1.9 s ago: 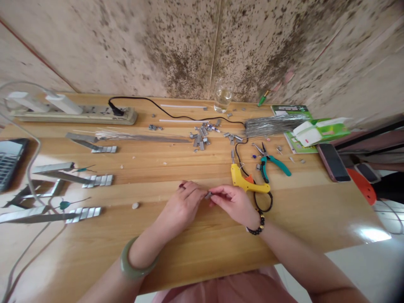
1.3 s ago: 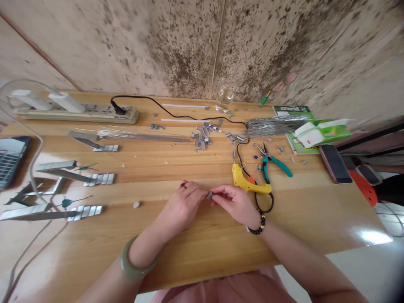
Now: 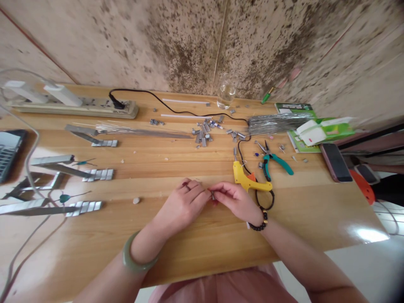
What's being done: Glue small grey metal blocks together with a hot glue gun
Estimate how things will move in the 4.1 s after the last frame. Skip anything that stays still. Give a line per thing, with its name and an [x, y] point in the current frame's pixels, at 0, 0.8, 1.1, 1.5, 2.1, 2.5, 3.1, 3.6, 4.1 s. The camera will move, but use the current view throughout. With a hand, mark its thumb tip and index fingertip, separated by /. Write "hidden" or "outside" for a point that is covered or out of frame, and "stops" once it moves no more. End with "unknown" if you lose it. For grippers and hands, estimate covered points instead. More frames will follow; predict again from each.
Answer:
small grey metal block: [213, 196] [217, 189] [217, 186] [212, 192] [211, 193] [212, 193] [212, 196] [215, 194] [216, 192]
left hand: [206, 197]/[207, 199] [211, 202]/[211, 207] [210, 195]/[216, 187] [209, 195]/[216, 195] [210, 196]/[214, 200] [209, 196]/[216, 194] [209, 197]/[217, 195] [208, 197]/[216, 191] [208, 197]/[217, 191]
right hand: [212, 194]/[207, 191] [219, 189]/[211, 185] [219, 186]/[213, 197] [214, 190]/[210, 203] [213, 192]/[202, 198] [214, 193]/[202, 187] [214, 201]/[204, 185] [215, 202]/[210, 182] [214, 199]/[211, 178]

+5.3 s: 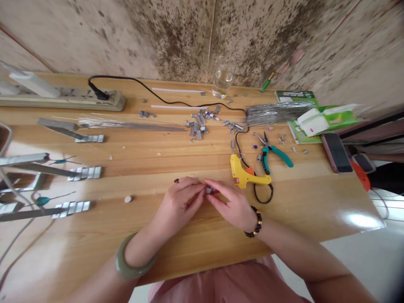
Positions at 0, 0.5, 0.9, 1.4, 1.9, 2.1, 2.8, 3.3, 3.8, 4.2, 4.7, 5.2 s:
left hand: [203, 191]/[209, 191] [202, 188]/[209, 187] [202, 186]/[208, 186] [198, 186]/[203, 185] [202, 189]/[208, 187] [202, 190]/[209, 188] [202, 194]/[202, 202] [202, 193]/[206, 194] [202, 192]/[207, 195] [203, 193]/[207, 198] stops
right hand: [209, 196]/[201, 180] [206, 194]/[200, 179] [207, 191]/[201, 178] [205, 195]/[199, 181] [208, 192]/[202, 181] [209, 192]/[202, 182] [208, 195]/[201, 188] [209, 192]/[200, 185] [208, 192]/[197, 182] [207, 193]/[197, 182] [211, 192]/[200, 184] [206, 198]/[197, 183]

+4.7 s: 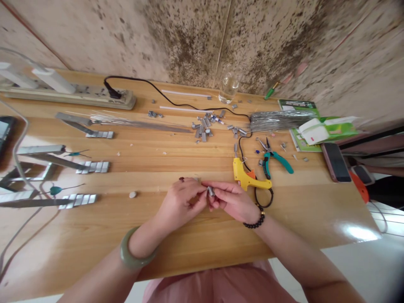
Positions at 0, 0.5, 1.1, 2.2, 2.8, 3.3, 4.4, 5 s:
small grey metal block: [211, 192] [211, 191] [217, 186] [209, 187] [211, 189] [209, 187] [209, 192] [208, 191]
left hand: [207, 193]/[208, 199] [205, 193]/[207, 197] [181, 170]/[180, 176] [205, 190]/[211, 187] [207, 190]/[212, 189] [209, 189]/[210, 186] [204, 193]/[211, 192] [203, 193]/[207, 199]
right hand: [214, 192]/[204, 184] [209, 198]/[201, 182] [219, 187]/[208, 180] [210, 193]/[207, 186] [209, 195]/[211, 192] [211, 195]/[205, 187] [209, 196]/[210, 192] [209, 195]/[210, 194]

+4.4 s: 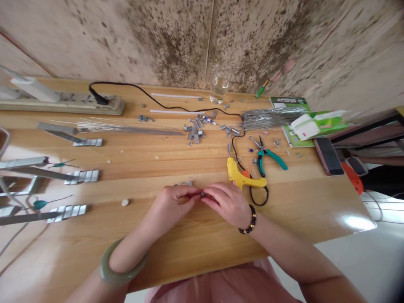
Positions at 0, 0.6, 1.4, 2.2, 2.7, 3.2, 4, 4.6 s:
left hand: [198, 196]/[206, 194] [197, 196]/[202, 202] [199, 197]/[206, 199] [197, 196]/[204, 198] [198, 199]/[203, 206] [195, 196]/[202, 197] [197, 194]/[201, 192] [199, 195]/[202, 193]

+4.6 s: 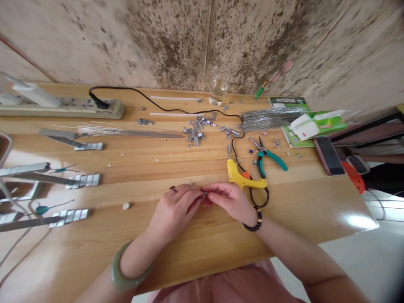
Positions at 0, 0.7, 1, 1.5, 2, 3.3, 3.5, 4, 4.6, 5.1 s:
row of joined grey metal blocks: [185, 187] [185, 187] [185, 187] [185, 187] [185, 187] [185, 189] [185, 190] [194, 195] stops
left hand: [200, 198]/[203, 196] [203, 198]/[201, 198] [203, 200]/[202, 195] [206, 206]/[205, 204] [202, 205]/[206, 207] [185, 193]/[187, 184] [186, 192]/[188, 189] [193, 198]/[194, 196] stops
right hand: [206, 196]/[200, 192] [209, 197]/[200, 195] [211, 200]/[202, 198] [212, 205]/[203, 202] [211, 201]/[202, 198] [206, 198]/[203, 189] [208, 196]/[205, 191] [207, 198]/[204, 191] [208, 197]/[203, 189] [209, 196]/[202, 187]

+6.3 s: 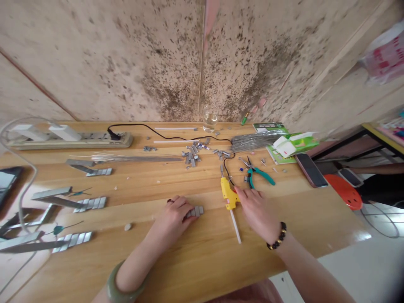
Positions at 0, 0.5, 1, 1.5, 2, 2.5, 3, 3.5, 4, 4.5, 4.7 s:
row of joined grey metal blocks: [193, 212] [187, 204] [185, 199] [187, 202] stops
yellow hot glue gun: [229, 194] [230, 198] [223, 204] [223, 203] [224, 203] [224, 204] [226, 204] [226, 203] [224, 203] [224, 206] [224, 207]
left hand: [195, 214]/[193, 215] [189, 207]/[190, 204] [186, 204]/[188, 196] stops
right hand: [246, 202]/[235, 189] [231, 201]/[229, 197] [220, 215]/[223, 214] [220, 212]/[223, 213] [222, 213]/[222, 212] [222, 215]/[222, 207] [223, 215]/[222, 208] [222, 213]/[223, 210] [222, 213]/[225, 214] unknown

